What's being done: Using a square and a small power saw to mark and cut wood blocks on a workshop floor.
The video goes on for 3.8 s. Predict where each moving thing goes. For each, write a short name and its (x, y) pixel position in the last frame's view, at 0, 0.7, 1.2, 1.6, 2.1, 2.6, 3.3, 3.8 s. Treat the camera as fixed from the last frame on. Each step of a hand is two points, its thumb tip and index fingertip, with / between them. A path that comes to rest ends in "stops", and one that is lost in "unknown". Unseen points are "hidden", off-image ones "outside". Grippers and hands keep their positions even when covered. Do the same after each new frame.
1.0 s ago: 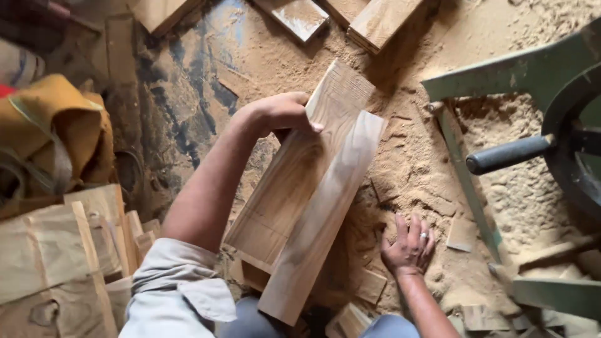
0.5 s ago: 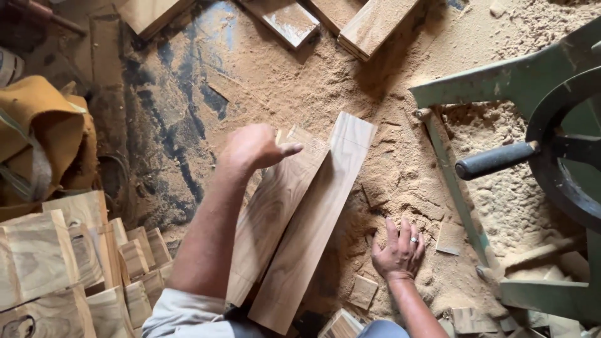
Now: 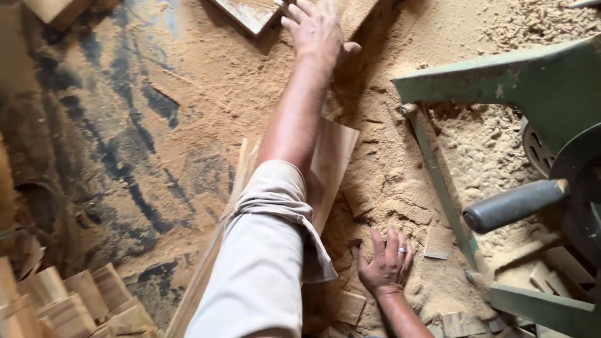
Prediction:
wide wood plank with swirling grain: (234, 265) (211, 326) (211, 326) (211, 326) (211, 326) (211, 326) (211, 326) hidden
narrow tan wood plank: (357, 13) (315, 124) (300, 232) (297, 240) stops
narrow light brown wood plank: hidden hidden hidden hidden hidden hidden (231, 56) (239, 248)
left hand: (359, 47)/outside (294, 243)/(270, 192) outside/(258, 322) (281, 283)/(237, 255) (283, 187)/(235, 150) outside (237, 165)/(190, 123) (239, 323)/(196, 284)
right hand: (360, 248)/(375, 226) (355, 243)/(367, 223) (354, 243)/(370, 225) (351, 242)/(367, 224) (373, 167)/(378, 171) (338, 141)/(351, 121) (339, 149)/(353, 131) (345, 159)/(359, 142)

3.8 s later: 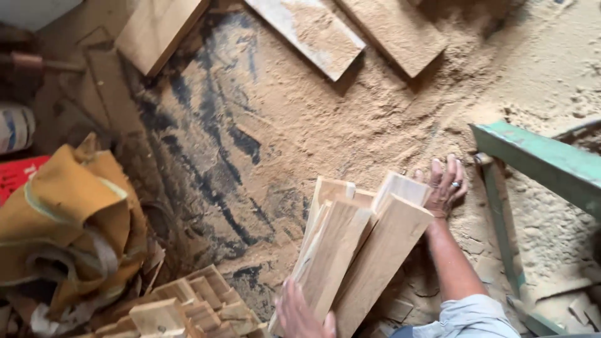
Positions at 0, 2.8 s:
narrow light brown wood plank: (329, 263) (334, 287)
left hand: (328, 317)/(293, 285) outside
right hand: (419, 173)/(436, 160) (411, 212)/(428, 196)

